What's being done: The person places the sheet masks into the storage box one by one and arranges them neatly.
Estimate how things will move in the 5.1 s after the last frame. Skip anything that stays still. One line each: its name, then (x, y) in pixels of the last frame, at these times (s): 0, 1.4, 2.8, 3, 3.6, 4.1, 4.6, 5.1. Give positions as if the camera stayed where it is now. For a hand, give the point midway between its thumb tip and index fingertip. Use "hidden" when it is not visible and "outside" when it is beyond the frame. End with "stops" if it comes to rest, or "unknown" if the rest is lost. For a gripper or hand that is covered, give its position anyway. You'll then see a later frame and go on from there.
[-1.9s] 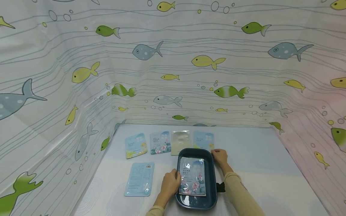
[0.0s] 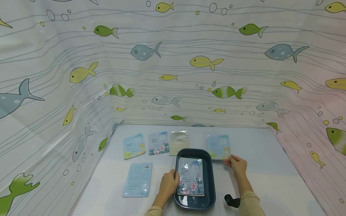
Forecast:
blue sheet mask packet with yellow flowers: (218, 147) (211, 148) (197, 170) (196, 171) (193, 176) stops
right hand: (228, 158) (223, 160) (208, 177) (206, 179) (202, 185) (201, 187) (204, 177) (209, 176)

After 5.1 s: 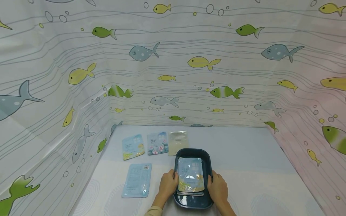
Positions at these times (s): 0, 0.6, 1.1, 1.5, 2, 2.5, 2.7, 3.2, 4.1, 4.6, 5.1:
plain light blue sheet mask packet: (137, 180) (137, 180) (137, 180) (137, 180) (137, 180) (137, 180) (137, 180) (138, 180) (142, 175) (157, 166) (178, 169)
left hand: (173, 177) (173, 176) (161, 175) (141, 178) (127, 183) (123, 188) (123, 190) (122, 191) (126, 187) (140, 177) (162, 177)

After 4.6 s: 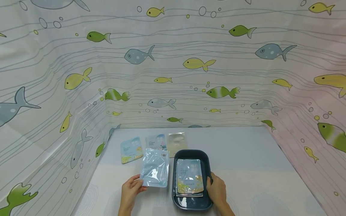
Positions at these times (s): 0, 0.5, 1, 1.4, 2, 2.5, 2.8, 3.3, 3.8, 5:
plain light blue sheet mask packet: (155, 168) (177, 171) (187, 175) (187, 175) (191, 179) (194, 183) stops
left hand: (138, 179) (160, 179) (171, 182) (173, 182) (178, 186) (179, 191) (178, 192) (179, 193) (166, 179) (117, 165)

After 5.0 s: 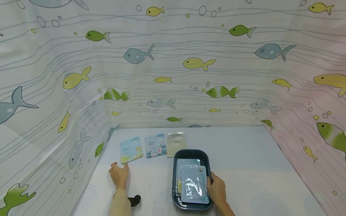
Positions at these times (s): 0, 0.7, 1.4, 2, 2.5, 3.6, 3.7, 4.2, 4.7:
blue sheet mask packet with yellow flowers: (131, 150) (131, 150) (131, 153) (131, 156) (134, 161) (172, 157) (177, 159) (192, 171) (196, 175)

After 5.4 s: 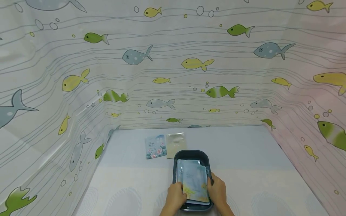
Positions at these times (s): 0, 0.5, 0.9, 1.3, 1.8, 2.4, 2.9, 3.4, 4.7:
blue sheet mask packet with pink flowers: (156, 146) (156, 146) (156, 146) (156, 146) (156, 146) (156, 146) (156, 146) (156, 146) (154, 156)
left hand: (182, 194) (180, 196) (180, 190) (170, 177) (154, 167) (148, 160) (146, 158) (145, 159) (141, 167)

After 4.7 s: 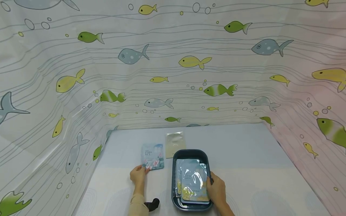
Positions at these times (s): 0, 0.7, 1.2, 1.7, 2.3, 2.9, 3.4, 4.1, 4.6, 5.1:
blue sheet mask packet with pink flowers: (152, 157) (153, 158) (166, 156) (182, 163) (191, 172) (194, 178) (194, 182) stops
left hand: (140, 168) (139, 169) (151, 167) (167, 172) (176, 179) (179, 190) (181, 196) (170, 171) (162, 157) (164, 154)

